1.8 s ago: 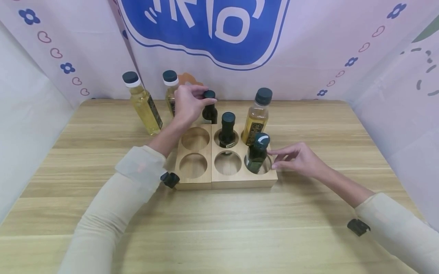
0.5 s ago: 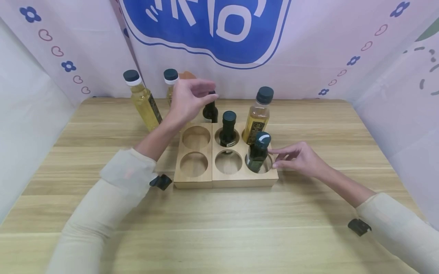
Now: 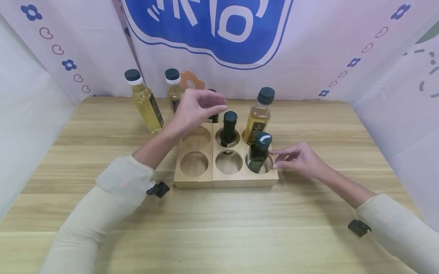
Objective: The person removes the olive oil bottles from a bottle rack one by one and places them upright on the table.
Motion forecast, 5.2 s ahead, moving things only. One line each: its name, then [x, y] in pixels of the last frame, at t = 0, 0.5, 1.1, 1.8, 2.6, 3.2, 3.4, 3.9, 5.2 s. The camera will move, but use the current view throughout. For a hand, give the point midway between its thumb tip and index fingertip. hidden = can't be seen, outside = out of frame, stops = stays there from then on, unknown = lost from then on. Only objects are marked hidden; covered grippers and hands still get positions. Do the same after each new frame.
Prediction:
small dark glass bottle with white label: [228, 130] [228, 130] [229, 130] [229, 130] [229, 131] [229, 129] [228, 128] [229, 126] [230, 118]
left hand: [220, 104] [226, 112] [228, 117] [229, 116] [229, 115] [229, 113] [229, 111] [228, 106] [230, 94]

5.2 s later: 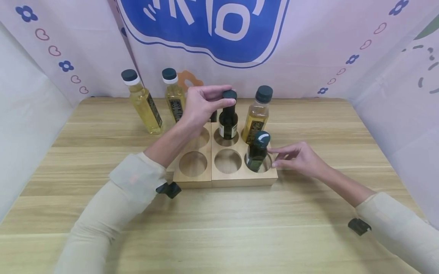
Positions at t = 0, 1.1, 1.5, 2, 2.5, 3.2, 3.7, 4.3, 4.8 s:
small dark glass bottle with white label: [228, 117] [230, 107] [231, 104] [232, 100] [234, 98] [236, 105] [236, 107] stops
left hand: [228, 93] [228, 83] [230, 79] [232, 75] [233, 75] [237, 86] [238, 89] [239, 92] [238, 93]

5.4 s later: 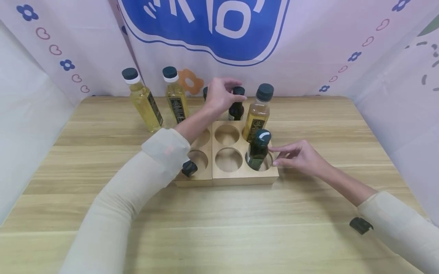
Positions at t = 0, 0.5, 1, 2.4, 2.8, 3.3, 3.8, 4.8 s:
left hand: [238, 90] [231, 93] [215, 115] [182, 136] stops
right hand: [265, 158] [265, 158] [265, 158] [265, 158] [265, 158] [271, 145] [271, 135] [256, 137]

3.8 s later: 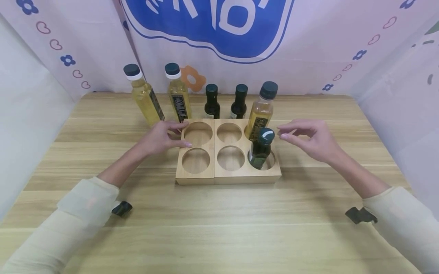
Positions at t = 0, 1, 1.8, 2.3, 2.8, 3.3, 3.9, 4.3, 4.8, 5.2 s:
dark green olive oil bottle with white-marked cap: [261, 149] [261, 149] [260, 150] [262, 148] [268, 145] [276, 137] [293, 127] [298, 119] [299, 114] [293, 113]
right hand: [274, 134] [258, 136] [255, 138] [257, 134] [267, 126] [277, 115] [296, 101] [302, 93] [301, 90] [295, 92]

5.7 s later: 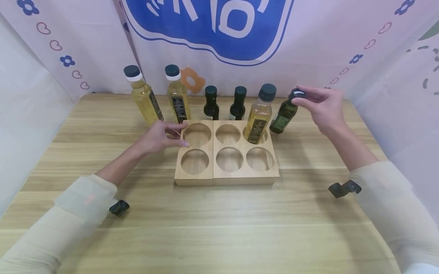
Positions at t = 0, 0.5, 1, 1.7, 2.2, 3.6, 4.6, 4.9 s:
dark green olive oil bottle with white-marked cap: [285, 113] [279, 110] [276, 109] [273, 109] stops
right hand: [287, 93] [281, 91] [274, 90] [268, 91] [264, 94] [273, 85] [273, 83] [268, 87]

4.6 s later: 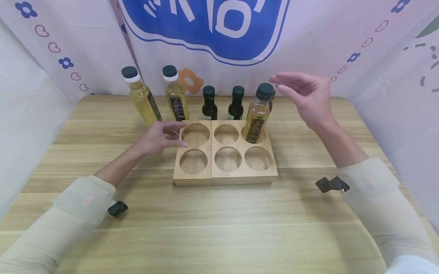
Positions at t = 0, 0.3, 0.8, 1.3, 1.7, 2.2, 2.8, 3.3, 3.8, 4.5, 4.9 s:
clear bottle of golden olive oil: [257, 114] [257, 114] [257, 114] [257, 115] [257, 115] [260, 112] [265, 109] [272, 105] [282, 101] [295, 96] [297, 98]
right hand: [270, 82] [265, 86] [253, 91] [254, 91] [254, 91] [259, 88] [267, 80] [276, 72] [289, 66] [304, 62] [305, 65]

